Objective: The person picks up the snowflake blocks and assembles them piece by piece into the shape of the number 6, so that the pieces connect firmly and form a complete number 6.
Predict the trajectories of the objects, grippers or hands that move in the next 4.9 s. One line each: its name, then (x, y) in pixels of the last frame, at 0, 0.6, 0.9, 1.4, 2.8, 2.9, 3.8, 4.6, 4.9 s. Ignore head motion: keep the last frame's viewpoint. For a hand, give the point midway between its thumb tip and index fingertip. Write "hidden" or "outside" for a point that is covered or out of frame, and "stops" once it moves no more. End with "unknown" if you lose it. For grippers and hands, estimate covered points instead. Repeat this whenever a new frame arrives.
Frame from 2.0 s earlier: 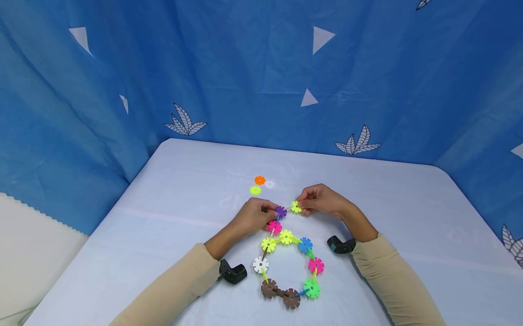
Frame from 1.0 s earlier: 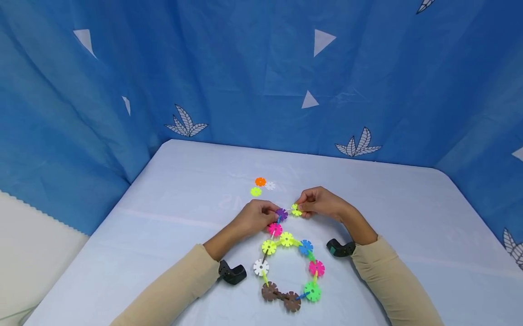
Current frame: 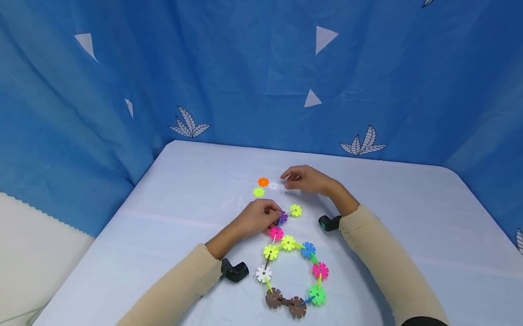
neon yellow snowflake block: (296, 211) (296, 211) (296, 211) (295, 212) (292, 211) (291, 211) (285, 210) stops
white snowflake block: (273, 186) (286, 191) (301, 201) (307, 213) (300, 211) (300, 211) (294, 210) stops
right hand: (283, 185) (286, 194) (302, 203) (309, 214) (301, 217) (301, 217) (295, 215) (266, 193) (260, 196)

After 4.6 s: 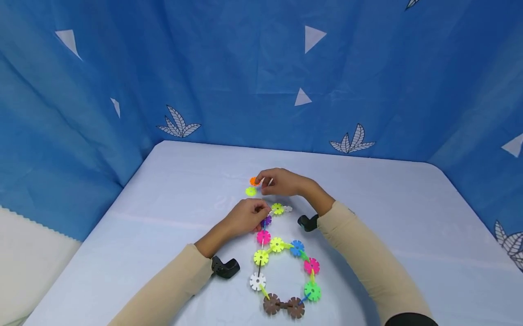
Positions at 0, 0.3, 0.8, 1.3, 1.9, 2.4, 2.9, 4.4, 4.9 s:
neon yellow snowflake block: (251, 191) (253, 192) (287, 195) (303, 207) (299, 211) (295, 211) stops
right hand: (259, 191) (252, 195) (286, 198) (305, 205) (299, 209) (297, 210) (296, 207) (262, 185) (264, 187)

